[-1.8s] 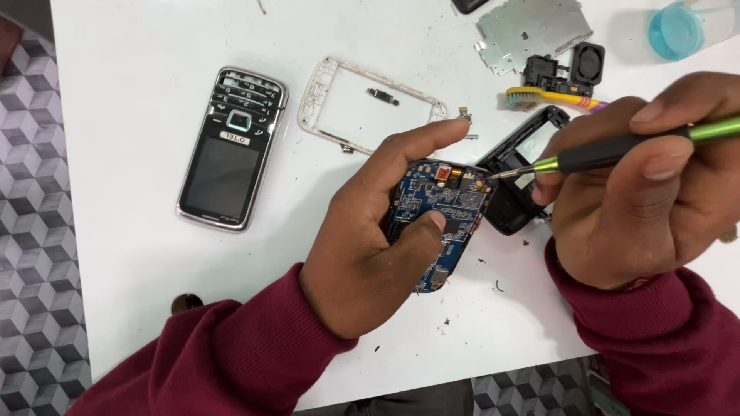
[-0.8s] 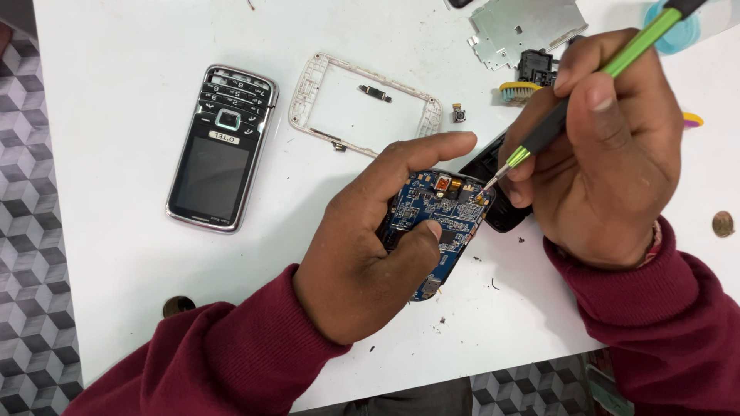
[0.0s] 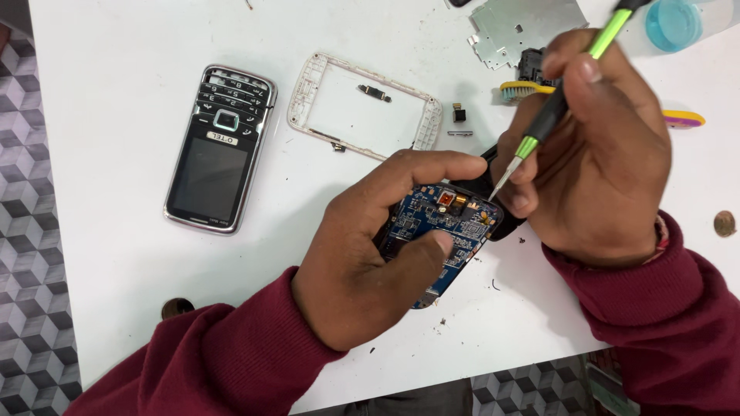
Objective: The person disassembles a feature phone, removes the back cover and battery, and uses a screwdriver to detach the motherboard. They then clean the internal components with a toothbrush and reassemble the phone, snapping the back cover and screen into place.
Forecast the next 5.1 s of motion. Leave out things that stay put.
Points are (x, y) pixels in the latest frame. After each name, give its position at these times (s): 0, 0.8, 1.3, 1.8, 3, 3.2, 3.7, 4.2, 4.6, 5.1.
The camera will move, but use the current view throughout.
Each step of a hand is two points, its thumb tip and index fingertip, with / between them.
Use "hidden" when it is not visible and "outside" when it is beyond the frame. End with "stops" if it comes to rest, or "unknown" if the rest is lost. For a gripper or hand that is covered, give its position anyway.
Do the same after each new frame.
phone body with blue circuit board and screen: (442, 240) (440, 239) (442, 241) (444, 242) (435, 237) (432, 233) (435, 227) (430, 220) (428, 224) (416, 219)
green and black screwdriver: (563, 98) (604, 109) (592, 105) (549, 105) (536, 181) (523, 170) (519, 162) (618, 218) (597, 212) (605, 173)
left hand: (435, 240)/(469, 167) (453, 235)/(469, 162) (459, 235)/(473, 161) (455, 240)/(481, 161) (453, 231)/(467, 162) (447, 229)/(453, 141) (435, 204)/(449, 128) (420, 195)/(436, 125) (416, 200)/(433, 148) (402, 181)/(411, 147)
right hand: (599, 64)/(556, 76) (641, 81)/(596, 95) (606, 91)/(568, 99) (574, 76)/(532, 102) (494, 195)/(497, 173) (490, 195)/(486, 162) (480, 176)/(471, 168) (557, 238)/(554, 167) (542, 235)/(539, 167) (590, 199)/(573, 126)

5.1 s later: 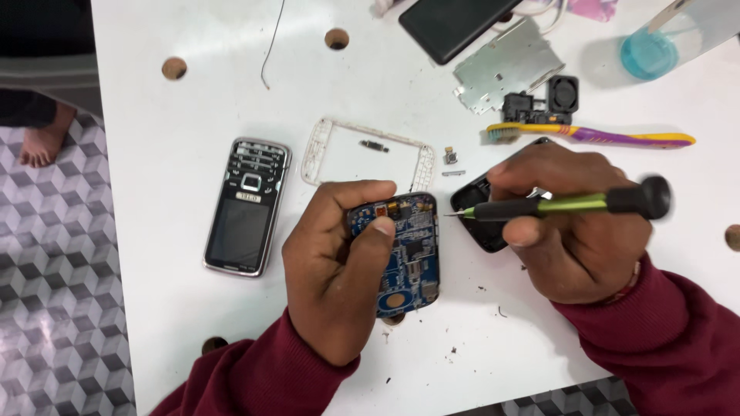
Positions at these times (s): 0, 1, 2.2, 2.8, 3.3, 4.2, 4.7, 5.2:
phone body with blue circuit board and screen: (395, 255) (394, 252) (389, 211) (405, 229) (404, 230) (408, 239) stops
green and black screwdriver: (553, 206) (526, 108) (489, 118) stops
small square black speaker: (563, 95) (563, 95) (563, 95) (573, 94) (580, 82) (502, 210) hidden hidden
left hand: (380, 224)/(388, 195) (363, 201)/(363, 165) (379, 234)/(326, 137) (405, 232)/(369, 146) (403, 227)/(371, 151) (408, 225)/(383, 161) stops
right hand: (517, 235)/(516, 168) (542, 81)/(569, 74) (567, 202)/(550, 181) (581, 110)/(579, 83) (579, 103)/(588, 59) (513, 211)/(506, 202) (566, 183)/(544, 172) (546, 211)/(516, 170)

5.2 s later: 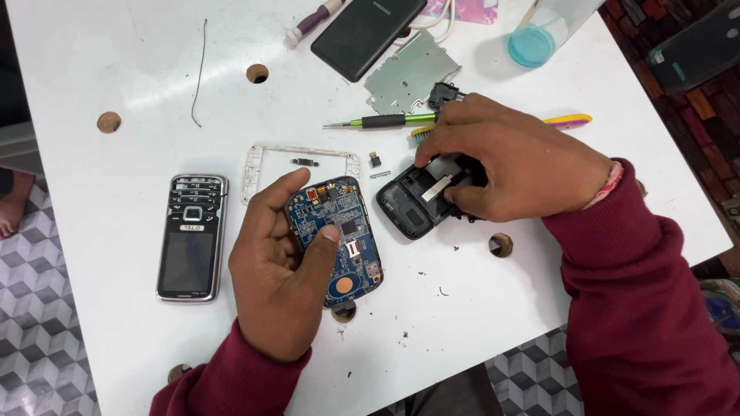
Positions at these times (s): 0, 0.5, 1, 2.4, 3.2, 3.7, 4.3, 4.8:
phone body with blue circuit board and screen: (335, 240) (333, 239) (333, 237) (312, 232) (321, 230) (335, 237) (342, 240) (346, 246)
black phone back cover: (428, 193) (412, 191) (421, 168) (346, 223) (324, 247) (318, 254) (345, 262) (344, 266)
left hand: (330, 227)/(304, 177) (334, 237)/(300, 177) (330, 232)/(327, 193) (317, 214)/(327, 222) (338, 236)/(342, 215) (338, 248)/(356, 204) (354, 246)/(359, 215) (362, 262)/(362, 230)
right hand: (456, 195)/(424, 164) (442, 194)/(404, 156) (424, 181)/(439, 157) (446, 195)/(413, 157) (389, 203)/(387, 189) (374, 216)/(376, 191) (384, 227)/(378, 199) (389, 245)/(382, 216)

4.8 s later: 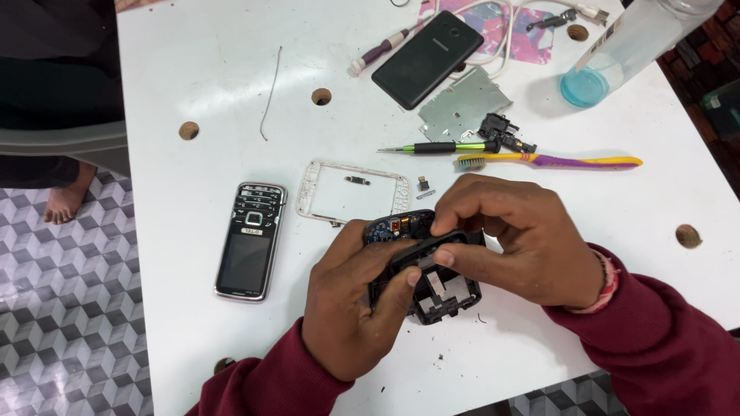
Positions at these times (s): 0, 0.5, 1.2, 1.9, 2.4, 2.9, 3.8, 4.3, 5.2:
phone body with blue circuit board and screen: (401, 257) (397, 257) (392, 257) (384, 249) (377, 244) (379, 231) (386, 231) (386, 231) (381, 243)
black phone back cover: (435, 275) (430, 277) (421, 279) (413, 276) (418, 253) (451, 230) (453, 225) (472, 210) (398, 230)
left hand: (415, 273)/(417, 242) (413, 267)/(413, 242) (405, 269)/(407, 242) (397, 259)/(401, 231) (396, 256)/(392, 237) (380, 246)/(326, 178) (382, 244)/(337, 167) (376, 241)/(333, 170) (307, 210)/(341, 172)
right hand: (443, 259)/(438, 232) (431, 261)/(420, 232) (457, 252)/(422, 236) (432, 260)/(421, 226) (435, 241)/(428, 207) (455, 207)/(458, 169) (463, 204)/(476, 167) (484, 193)/(512, 160) (432, 252)/(450, 261)

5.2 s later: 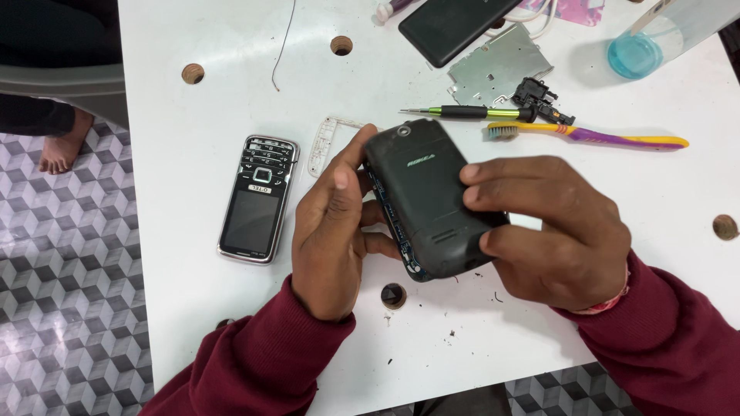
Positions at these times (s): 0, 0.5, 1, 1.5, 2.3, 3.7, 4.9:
phone body with blue circuit board and screen: (410, 210) (406, 210) (397, 187) (407, 168) (442, 177) (454, 205) (456, 253)
black phone back cover: (434, 196) (413, 208) (397, 183) (407, 165) (442, 173) (454, 212) (465, 297)
left hand: (336, 167)/(370, 131) (364, 179)/(365, 129) (348, 177)/(337, 124) (368, 179)/(330, 114) (407, 214)/(407, 150) (445, 248)/(433, 202) (432, 256)/(444, 186)
right hand: (468, 222)/(493, 232) (463, 276)/(452, 255) (438, 252)/(450, 180) (472, 188)/(458, 132) (511, 176)/(506, 108) (502, 208)/(502, 158) (483, 246)/(547, 251)

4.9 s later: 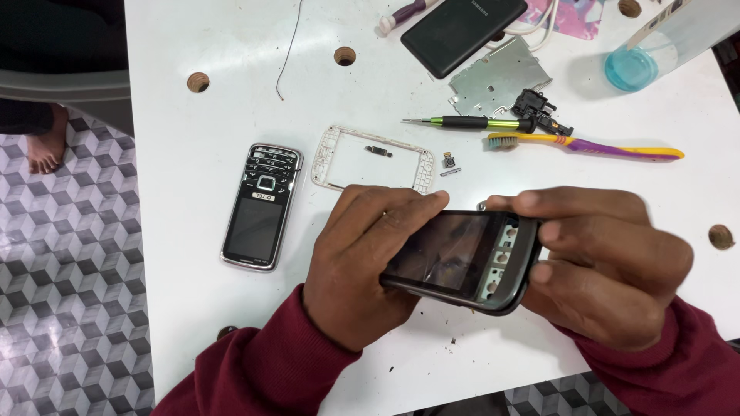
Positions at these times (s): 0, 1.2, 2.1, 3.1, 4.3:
phone body with blue circuit board and screen: (453, 259) (442, 248) (421, 192) (457, 325) (445, 320)
black phone back cover: (462, 303) (479, 303) (449, 264) hidden hidden
left hand: (429, 261)/(441, 193) (418, 264)/(435, 181) (393, 230)/(424, 209) (414, 319)/(429, 245) (449, 313)/(415, 238)
right hand: (480, 253)/(543, 258) (486, 280)/(540, 280) (500, 252)/(535, 268) (454, 302)/(428, 238) (493, 293)/(459, 246)

